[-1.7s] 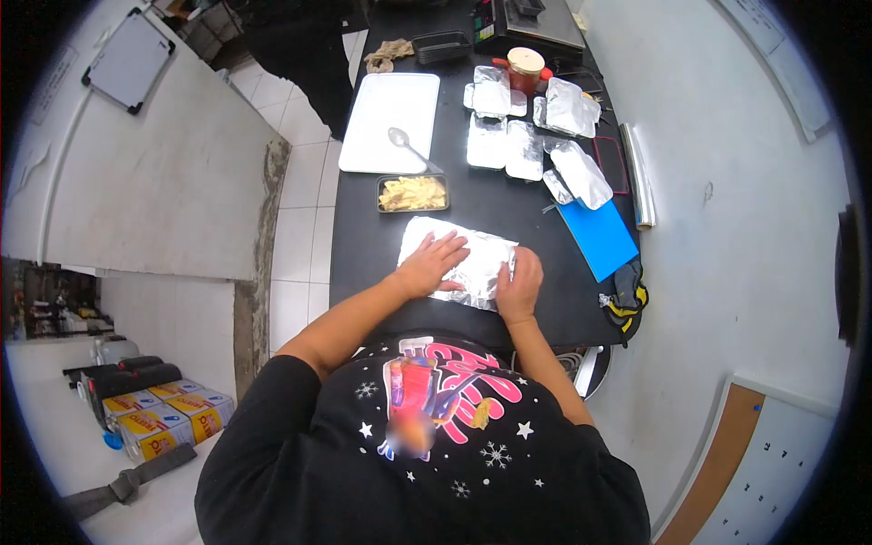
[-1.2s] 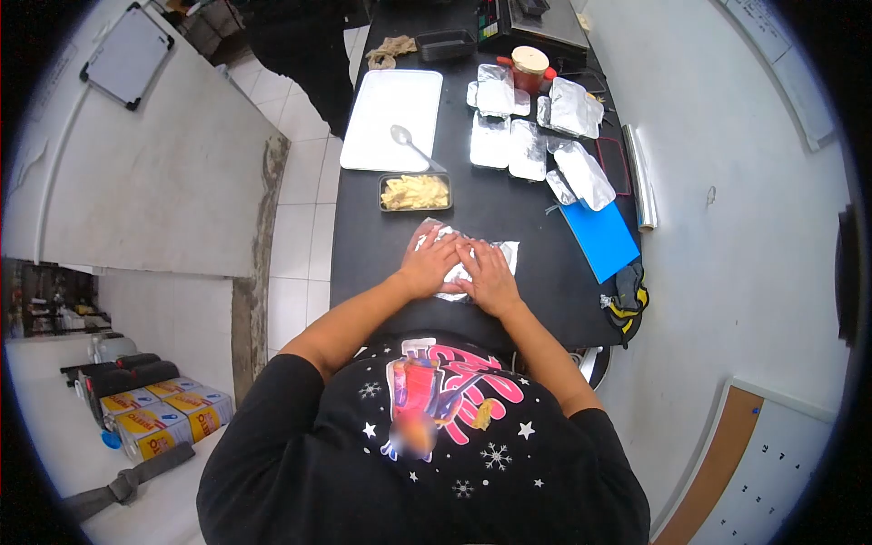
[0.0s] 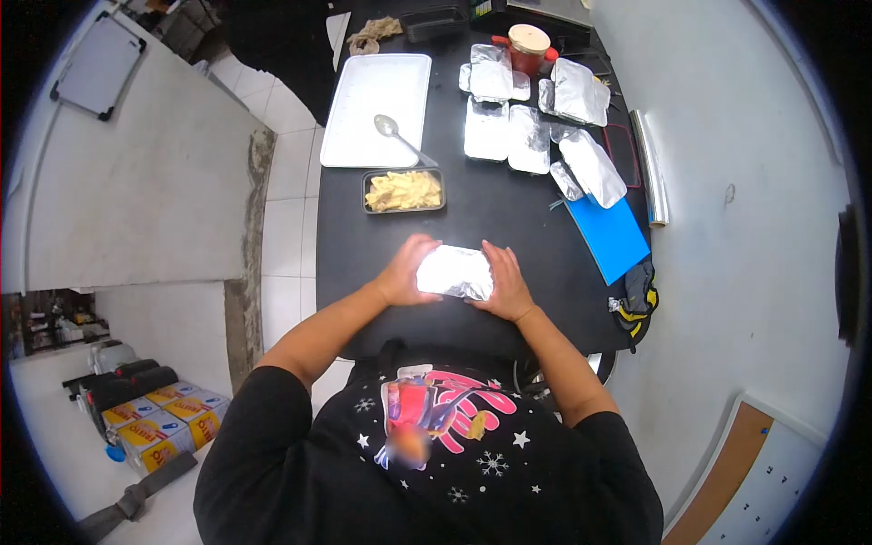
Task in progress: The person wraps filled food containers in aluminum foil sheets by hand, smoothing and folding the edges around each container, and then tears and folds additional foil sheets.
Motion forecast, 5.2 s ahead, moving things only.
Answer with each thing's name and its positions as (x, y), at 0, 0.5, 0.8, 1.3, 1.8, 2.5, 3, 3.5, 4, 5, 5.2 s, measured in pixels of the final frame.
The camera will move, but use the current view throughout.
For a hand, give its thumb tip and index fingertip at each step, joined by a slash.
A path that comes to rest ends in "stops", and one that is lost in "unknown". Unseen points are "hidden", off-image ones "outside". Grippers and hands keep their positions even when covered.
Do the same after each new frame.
foil-wrapped food container: (455, 272) (474, 261) (489, 235) (500, 215) (524, 150) (522, 153) (523, 125) (527, 93) (499, 68) (444, 66) (444, 77)
left hand: (436, 296)/(439, 242) (456, 292)/(445, 236) (476, 310)/(427, 199) (485, 299)/(430, 143) (523, 236)/(461, 76) (518, 234)/(472, 89) (539, 215)/(465, 46) (525, 167)/(503, 60) (355, 10)/outside (351, 36)/(423, 4) (361, 48)/(428, 15)
right hand: (470, 299)/(486, 243) (490, 301)/(519, 221) (516, 303)/(563, 185) (536, 323)/(590, 176) (565, 259)/(602, 123) (569, 261)/(615, 123) (557, 217)/(591, 111) (555, 175)/(584, 87) (487, 130)/(598, 78) (449, 158)/(586, 99) (456, 158)/(586, 95)

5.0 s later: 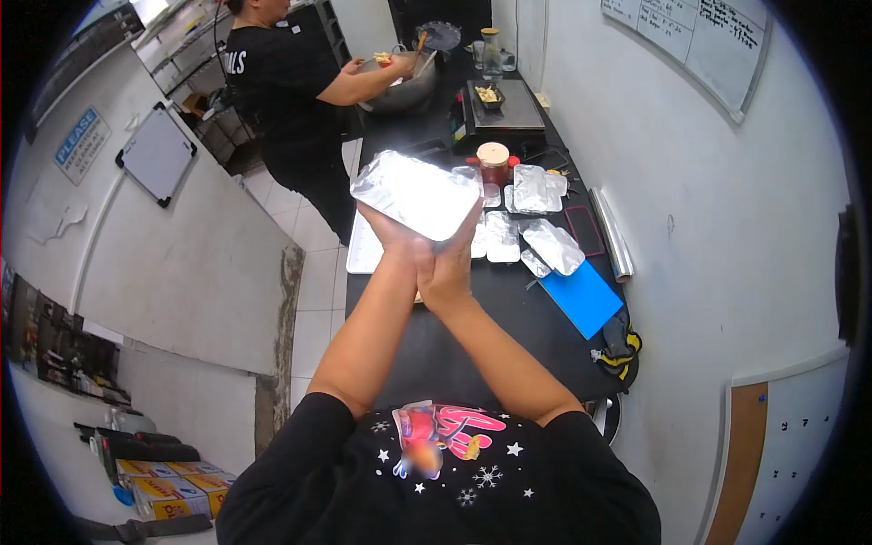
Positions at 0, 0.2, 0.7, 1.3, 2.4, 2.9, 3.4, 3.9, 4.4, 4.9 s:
foil-wrapped food container: (417, 195) (418, 202) (470, 239) (470, 266) (475, 176) stops
aluminum foil roll: (614, 233) (614, 233) (614, 233) (614, 233) (614, 233) (608, 217) (615, 208) (502, 332) (507, 366) (502, 331)
left hand: (362, 183)/(396, 161) (367, 190)/(400, 168) (439, 266)/(423, 174) (461, 277)/(493, 229) (471, 179)/(484, 142) (396, 290)/(395, 257) (413, 354)/(416, 337) (508, 362)/(487, 338) (490, 386)/(503, 355) (488, 341)/(512, 311)
right hand: (410, 244)/(480, 198) (415, 244)/(480, 196) (481, 274)/(508, 224) (481, 294)/(503, 252) (519, 310)/(523, 305) (615, 251)/(619, 249) (618, 258)/(632, 246) (478, 399)/(503, 373) (518, 386)/(516, 390) (509, 402)/(509, 405)

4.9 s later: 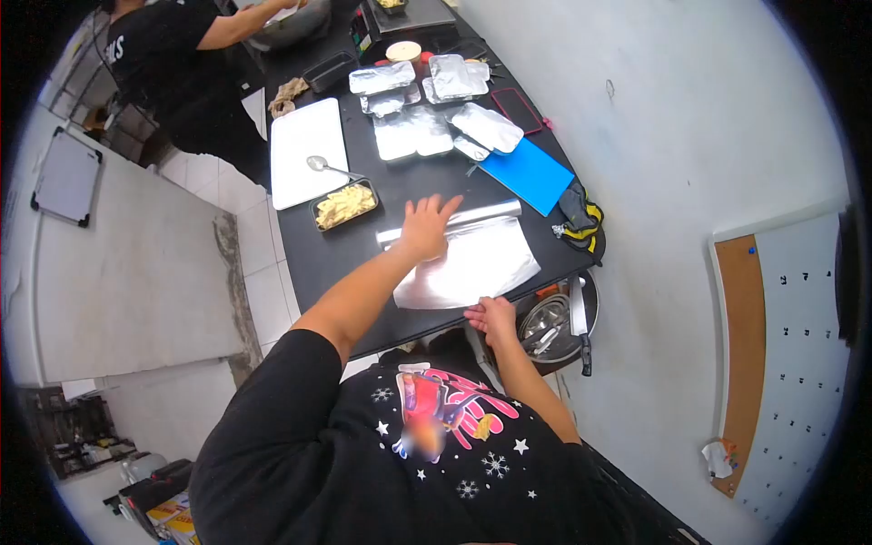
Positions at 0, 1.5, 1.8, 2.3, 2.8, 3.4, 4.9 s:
aluminum foil roll: (452, 222) (439, 195) (439, 195) (439, 195) (439, 195) hidden hidden
aluminum foil sheet: (470, 270) (476, 285) (470, 279) (463, 293) (453, 263) (444, 208) (441, 214)
left hand: (440, 236)/(458, 198) (400, 299)/(419, 270) (410, 290)/(420, 276) (402, 297)/(413, 283) (395, 275)/(402, 263) (397, 259)/(388, 260) (395, 270)/(379, 255)
right hand: (481, 298)/(481, 301) (519, 318)/(509, 315) (509, 356)/(501, 337) (537, 264)/(514, 241) (522, 252)/(522, 243) (514, 232)/(518, 238) (476, 258)/(480, 239)

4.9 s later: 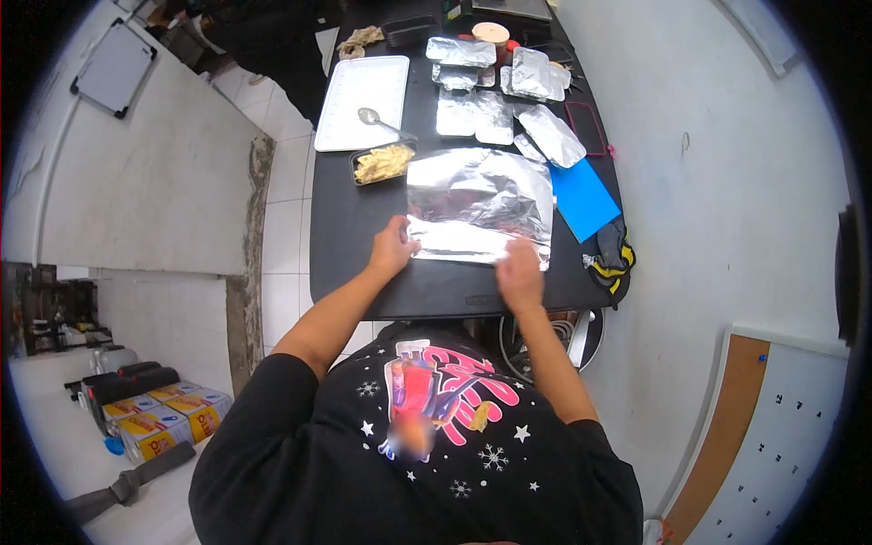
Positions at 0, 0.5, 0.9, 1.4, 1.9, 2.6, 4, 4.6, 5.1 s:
aluminum foil sheet: (480, 206) (481, 208) (480, 208) (479, 207) (480, 208) (484, 210) (482, 213) (485, 213) (487, 224)
left hand: (417, 246)/(405, 226) (415, 248)/(405, 219) (415, 252)/(406, 220) (416, 252)/(404, 218) (413, 253)/(403, 224) (412, 251)/(402, 217) (392, 290)/(382, 260) (472, 171)/(492, 143) (481, 194)/(503, 180)
right hand: (501, 261)/(511, 243) (433, 287)/(442, 253) (431, 289)/(441, 256) (498, 256)/(517, 240) (542, 262)/(541, 268) (520, 264)/(531, 250) (500, 298)/(499, 267) (500, 296)/(500, 268) (494, 300)/(500, 263)

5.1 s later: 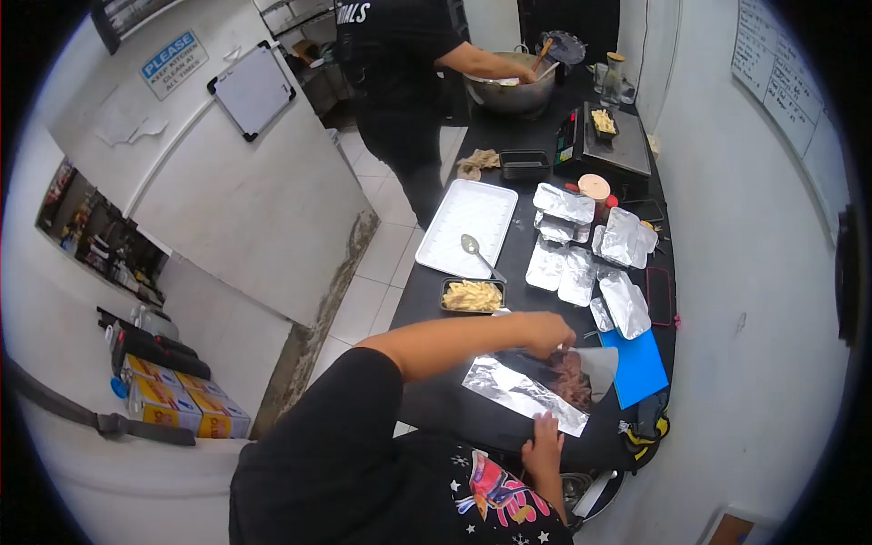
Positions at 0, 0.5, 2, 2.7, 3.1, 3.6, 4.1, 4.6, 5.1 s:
aluminum foil sheet: (542, 377) (515, 419) (499, 452) (495, 450) (487, 436) (489, 444) (481, 445) (481, 454) (476, 463)
left hand: (544, 354)/(566, 345) (491, 459)/(522, 462) (579, 437)/(576, 419) (578, 429)/(579, 419) (552, 414)/(571, 411) unknown
right hand: (525, 443)/(542, 414) (555, 472)/(576, 471) (516, 499)/(509, 495) (495, 491)/(485, 486) (484, 488)/(479, 482) (470, 482)/(474, 478) (445, 471)/(452, 469) (441, 477)/(444, 474) (436, 488)/(439, 485)

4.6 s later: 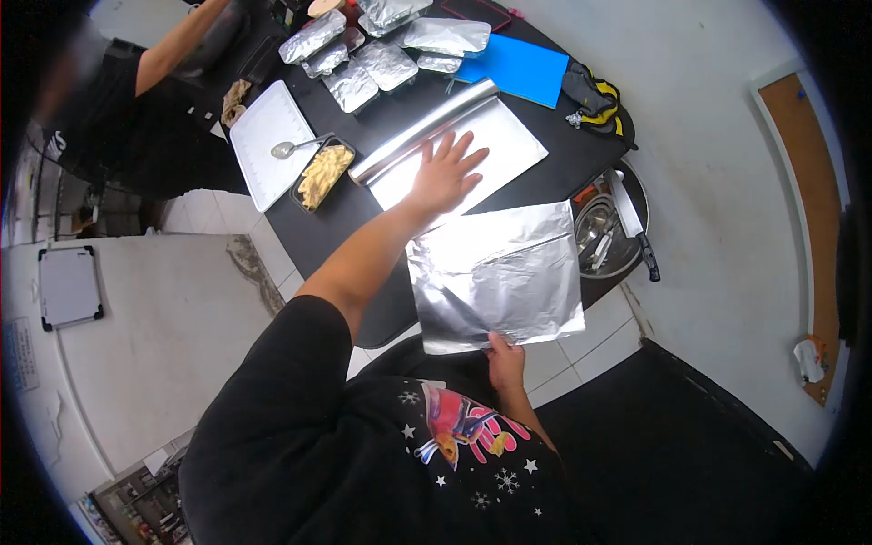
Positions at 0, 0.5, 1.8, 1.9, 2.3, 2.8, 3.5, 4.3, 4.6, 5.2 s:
aluminum foil roll: (422, 131) (422, 131) (445, 153) (455, 160) (489, 188) (547, 71) (543, 59) stops
aluminum foil sheet: (496, 278) (503, 289) (671, 315) (676, 297) (666, 213) (671, 200) (601, 117) (477, 177) (479, 178) (469, 195)
left hand: (479, 177)/(485, 152) (480, 174)/(485, 148) (470, 183)/(457, 144) (465, 171)/(455, 136) (489, 195)/(472, 172) (567, 63)/(533, 67) (530, 168)/(535, 152) (418, 220)/(428, 200) (420, 241)/(444, 218) (411, 261)/(434, 241)
right hand: (491, 333)/(491, 329) (500, 347)/(500, 342) (675, 342)/(678, 345) (684, 318)/(688, 324) (692, 257)/(693, 255) (706, 262)/(704, 256) (708, 169)/(705, 160) (530, 169)/(532, 156) (567, 184)/(534, 161) (540, 209)/(515, 201)

